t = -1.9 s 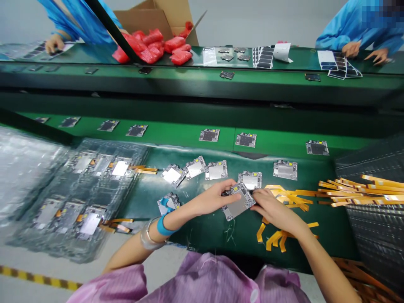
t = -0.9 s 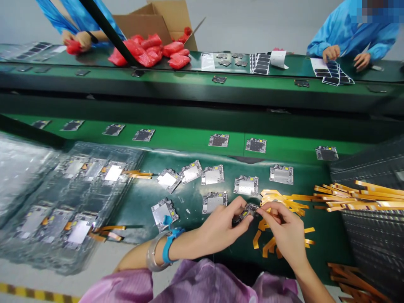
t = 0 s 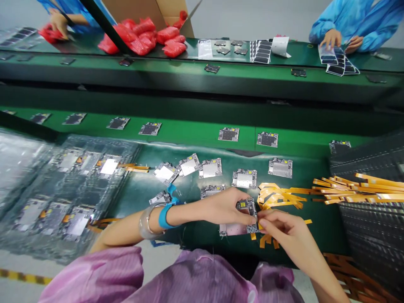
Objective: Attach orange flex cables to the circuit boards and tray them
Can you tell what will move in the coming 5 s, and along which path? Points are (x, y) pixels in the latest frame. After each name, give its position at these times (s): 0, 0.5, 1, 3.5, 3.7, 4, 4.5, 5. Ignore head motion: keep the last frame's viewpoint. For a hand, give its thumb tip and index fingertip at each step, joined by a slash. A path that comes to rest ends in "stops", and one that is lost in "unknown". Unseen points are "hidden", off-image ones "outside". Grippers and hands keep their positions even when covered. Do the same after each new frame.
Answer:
circuit board with silver shield: (229, 134) (229, 134) (229, 134) (245, 164) (244, 179) (239, 194) (253, 213) (254, 212)
orange flex cable: hidden hidden hidden hidden hidden (265, 201) (270, 215) (272, 224)
left hand: (255, 224)/(248, 222) (257, 231)/(246, 226) (254, 229)/(246, 225) (251, 162)/(248, 159) (246, 178)/(243, 177) (243, 193)/(244, 191) (257, 219)/(257, 213) (255, 210)/(253, 207)
right hand: (260, 221)/(260, 227) (257, 225)/(260, 233) (255, 226)/(256, 237) unknown

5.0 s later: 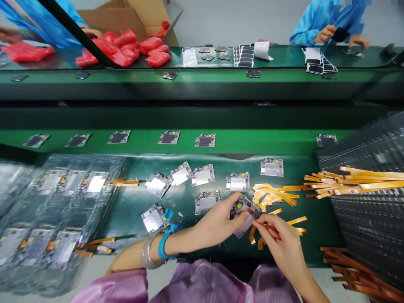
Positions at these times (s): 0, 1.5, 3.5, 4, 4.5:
circuit board with silver shield: (244, 215) (233, 227) hidden outside outside
circuit board with silver shield: (205, 141) (205, 141) (242, 168) (236, 179) (232, 178)
orange flex cable: (265, 225) (253, 227) hidden outside outside
left hand: (248, 213)/(246, 210) (247, 229)/(247, 227) (243, 168)/(238, 166) (237, 176)/(231, 173) (233, 178)/(233, 169)
right hand: (258, 224)/(258, 224) (252, 227)/(253, 232) unknown

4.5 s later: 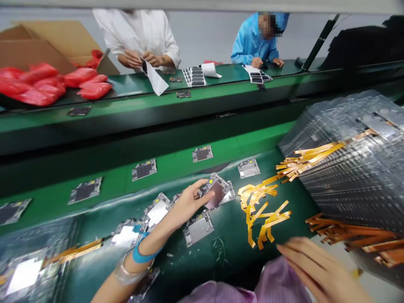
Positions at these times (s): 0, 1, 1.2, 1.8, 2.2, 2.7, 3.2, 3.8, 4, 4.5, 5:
circuit board with silver shield: (215, 191) (223, 212) (225, 217) (233, 219) (233, 219) (232, 219) (230, 218) (228, 230) (228, 234) (229, 235) (231, 238)
orange flex cable: hidden hidden (249, 206) (255, 223) (251, 223) (254, 224) (251, 222) stops
left hand: (215, 191)/(213, 182) (225, 212)/(225, 204) (229, 216)/(229, 210) (241, 221)/(231, 228) (240, 220)/(232, 226) (241, 221)/(231, 225) (238, 213)/(233, 209) (242, 230)/(234, 234) (243, 233)/(234, 236) (248, 233)/(238, 236) (251, 237)/(243, 242)

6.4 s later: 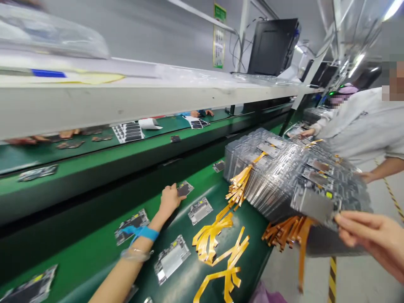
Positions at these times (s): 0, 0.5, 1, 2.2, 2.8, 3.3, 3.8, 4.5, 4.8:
circuit board with silver shield: (184, 189) (176, 208) (153, 261) (149, 294) (150, 302) (157, 294) outside outside (153, 301)
orange flex cable: (304, 248) (320, 185) hidden hidden hidden hidden hidden hidden hidden
orange flex cable: hidden hidden hidden (194, 255) (196, 261) (201, 262) (196, 274) (196, 279) (196, 278)
left hand: (186, 195)/(180, 187) (178, 207)/(170, 210) (155, 263)/(154, 252) (163, 289)/(163, 273) (178, 289)/(174, 302) (180, 287)/(181, 294) (184, 285)/(174, 301) (186, 293)/(189, 296) (189, 290)/(191, 291)
right hand: (332, 224)/(332, 228) (339, 187)/(326, 199) unknown

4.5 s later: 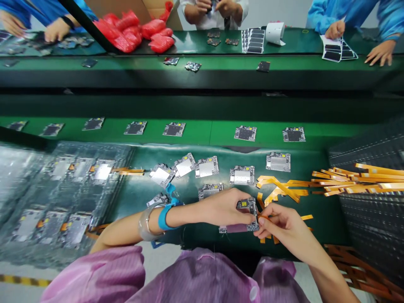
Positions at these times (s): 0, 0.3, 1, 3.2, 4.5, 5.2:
circuit board with silver shield: (242, 217) (244, 213) (288, 225) hidden hidden hidden
circuit board with silver shield: (246, 133) (246, 133) (246, 133) (299, 137) (209, 228) (246, 214)
orange flex cable: (263, 218) (262, 217) (297, 249) hidden hidden hidden
orange flex cable: hidden hidden hidden hidden (263, 188) (267, 224)
left hand: (253, 220)/(252, 221) (257, 221)/(254, 220) (296, 226)/(298, 231) (300, 135)/(299, 120) (205, 234)/(201, 234) (249, 215)/(250, 216)
right hand: (257, 219)/(262, 226) (257, 218)/(260, 225) (310, 239)/(296, 226) (307, 248)/(289, 235) (261, 185)/(261, 187) (261, 211)/(263, 213)

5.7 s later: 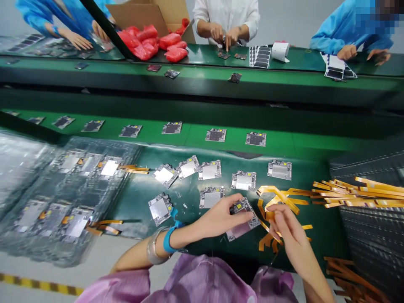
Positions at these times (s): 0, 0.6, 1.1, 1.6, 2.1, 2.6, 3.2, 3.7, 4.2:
circuit board with silver shield: (242, 219) (236, 221) (237, 222) (234, 223) (239, 208) (236, 211) stops
circuit board with silver shield: (244, 181) (244, 181) (244, 181) (244, 181) (244, 181) (244, 181) (243, 173) (243, 183) (239, 176)
circuit board with dark shield: (256, 139) (256, 139) (256, 139) (256, 139) (256, 139) (256, 139) (256, 139) (320, 142) (321, 142)
orange flex cable: (268, 229) (256, 224) (256, 223) (252, 219) (244, 231) (236, 244) (235, 241) stops
left hand: (253, 215)/(246, 215) (248, 222)/(238, 222) (249, 223)/(238, 222) (250, 232)/(242, 227) (250, 213)/(249, 216) (242, 177)/(244, 166) (243, 177)/(242, 173) (248, 186)/(246, 181) (237, 179)/(243, 168)
right hand: (271, 217)/(266, 213) (255, 220)/(255, 228) (254, 223)/(256, 230) (249, 228)/(250, 234) (255, 219)/(253, 212) (249, 214)/(247, 225) (248, 216)/(250, 227) (305, 153)/(307, 151) (320, 136)/(322, 138)

